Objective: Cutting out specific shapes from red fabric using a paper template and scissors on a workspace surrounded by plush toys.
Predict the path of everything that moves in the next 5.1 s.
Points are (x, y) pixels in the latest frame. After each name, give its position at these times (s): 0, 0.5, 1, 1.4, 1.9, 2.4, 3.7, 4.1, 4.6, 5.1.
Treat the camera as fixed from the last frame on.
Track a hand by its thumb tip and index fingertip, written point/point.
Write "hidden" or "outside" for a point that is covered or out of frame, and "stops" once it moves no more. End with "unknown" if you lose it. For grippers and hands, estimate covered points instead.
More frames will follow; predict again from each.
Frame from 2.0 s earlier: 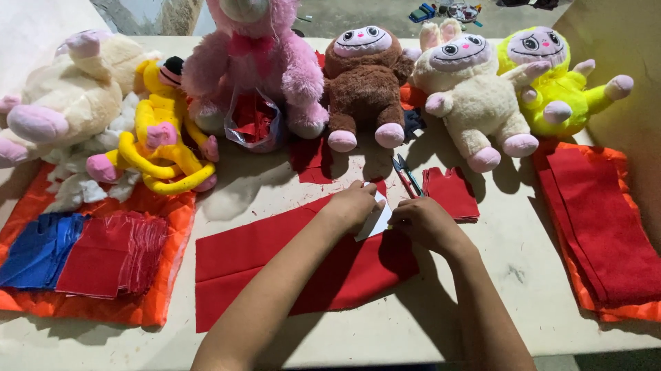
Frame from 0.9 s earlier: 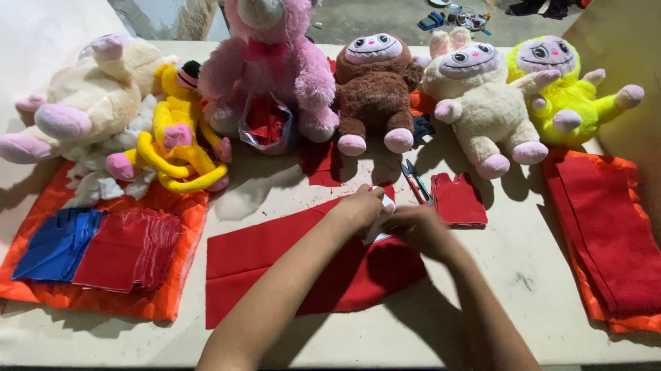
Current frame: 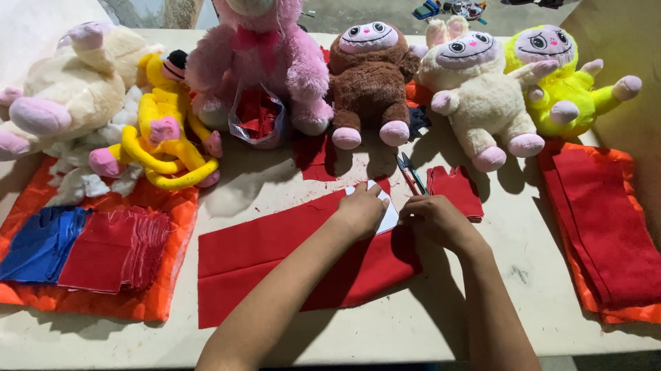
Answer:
white paper template: (384, 215) (376, 204) (368, 203) (365, 203) (364, 203) (364, 205) (362, 205) (358, 207) (355, 206) (355, 214)
left hand: (389, 205)/(377, 211) (380, 218)/(380, 209) (385, 235)/(384, 222) (380, 235)/(380, 228) (384, 237)/(384, 230) (383, 235)/(382, 222) (385, 232)/(381, 226) (383, 236)/(381, 236) (380, 242)/(381, 249) (385, 242)/(382, 229)
right hand: (413, 220)/(399, 223) (415, 197)/(410, 192) (393, 189)/(389, 183) (372, 179)/(365, 182) (375, 179)/(373, 184) (375, 178)/(369, 184) (370, 187)/(365, 189) (368, 194)/(365, 195) (355, 181)/(356, 183) (347, 198)/(349, 196)

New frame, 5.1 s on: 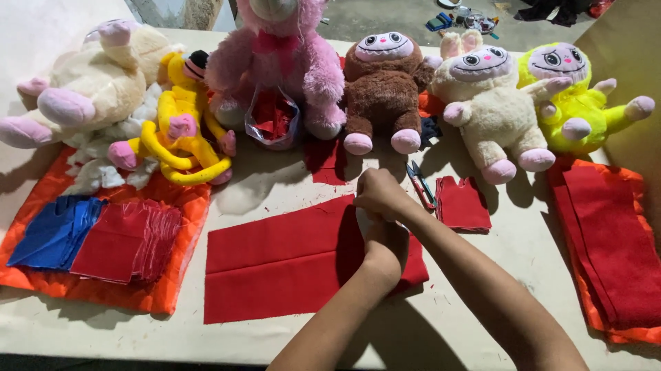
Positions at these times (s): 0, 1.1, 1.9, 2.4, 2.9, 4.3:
white paper template: (362, 218) hidden (374, 207) (382, 225) (393, 219) (385, 222)
small yellow-green tailor's chalk: hidden hidden (377, 177) hidden hidden (376, 239)
left hand: (391, 248)/(388, 235) (394, 246)/(389, 237) (395, 235)/(390, 232) (372, 210)/(390, 217) (364, 215)/(386, 212) (368, 218)/(387, 210)
right hand: (355, 202)/(357, 201) (351, 185)/(354, 185) (379, 176)/(373, 169) (405, 241)/(402, 231) (355, 220)/(360, 227) (378, 243)/(380, 241)

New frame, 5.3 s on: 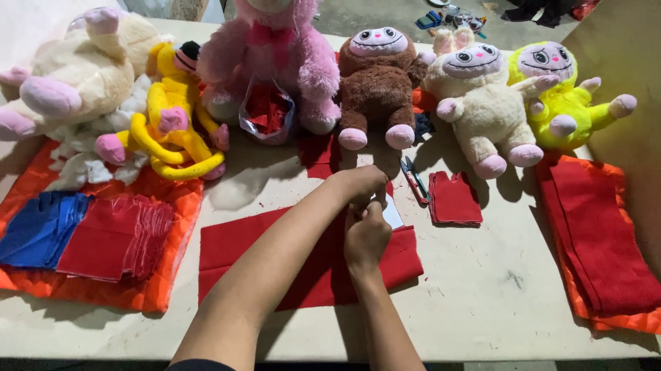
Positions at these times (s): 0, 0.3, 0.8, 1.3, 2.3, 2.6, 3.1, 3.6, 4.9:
white paper template: (389, 212) (380, 216) (374, 206) (350, 189) (268, 179) stops
long red fabric strip: (322, 258) (322, 258) (322, 258) (322, 258) (322, 258) (322, 258) (322, 258) (315, 242) (336, 249)
small yellow-green tailor's chalk: hidden hidden (393, 172) (361, 184) hidden hidden (266, 163) stops
thread snips with red handle: (414, 180) (414, 180) (414, 180) (414, 180) (414, 180) (414, 180) (415, 171) (406, 169) (402, 187)
left hand: (362, 210)/(379, 208) (361, 211)/(373, 205) (367, 219)/(363, 171) (344, 176)/(328, 152) (268, 164)/(250, 138) (250, 151)/(244, 126) (367, 197)/(353, 179) (365, 194)/(361, 193) (362, 211)/(377, 195)
right hand: (356, 208)/(361, 217) (409, 194)/(421, 202) (394, 176)/(401, 170) (363, 185)/(366, 181) (367, 180)/(368, 180) (407, 171)/(410, 170) (409, 183)/(412, 173) (409, 186)/(408, 174) (379, 199)/(380, 194)

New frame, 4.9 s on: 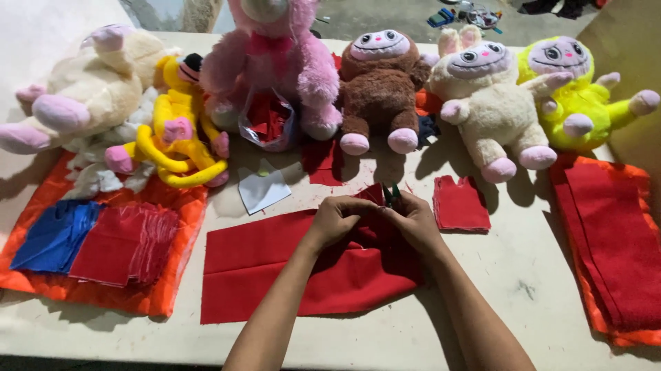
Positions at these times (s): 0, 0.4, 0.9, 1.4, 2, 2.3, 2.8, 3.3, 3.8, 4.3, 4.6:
thread snips with red handle: (393, 198) (387, 202) (398, 207) (394, 211) (388, 210) (389, 211) (392, 208) (386, 212) stops
left hand: (362, 218)/(377, 203) (370, 218)/(373, 207) (366, 217)/(373, 203) (369, 216)/(370, 194) (369, 215)/(369, 192) (370, 215)/(369, 192) (370, 217)/(369, 193) (373, 221)/(374, 196) stops
right hand: (376, 208)/(378, 202) (372, 212)/(379, 214) (403, 192)/(394, 217) (391, 211)/(389, 226) (390, 210)/(384, 218) (388, 208)/(384, 217) (394, 206)/(388, 215) (390, 210)/(385, 223) stops

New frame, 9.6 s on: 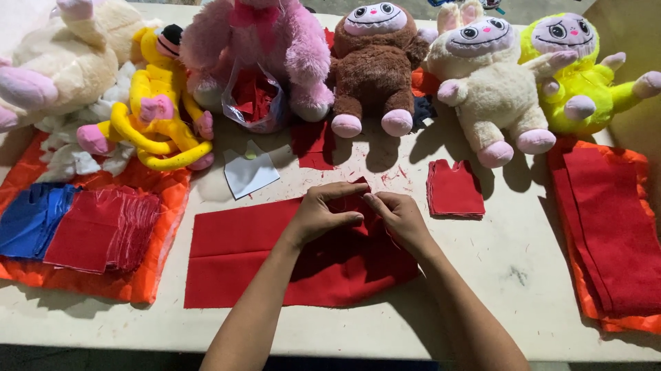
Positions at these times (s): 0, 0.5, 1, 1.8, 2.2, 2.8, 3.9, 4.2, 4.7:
thread snips with red handle: hidden hidden hidden hidden hidden hidden (371, 206) (382, 192) (400, 190)
left hand: (364, 221)/(366, 184) (358, 201)/(354, 166) (360, 207)/(355, 162) (358, 210)/(352, 164) (357, 210)/(353, 162) (360, 213)/(354, 165) (322, 166)/(322, 170) (251, 103)/(251, 103) (372, 201)/(368, 196)
right hand: (371, 197)/(367, 212) (366, 192)/(362, 212) (367, 196)/(361, 211) (367, 195)/(365, 217) (363, 194)/(369, 220) (361, 193)/(369, 220) (372, 201)/(365, 202) (390, 195)/(384, 206) (381, 205)/(382, 203)

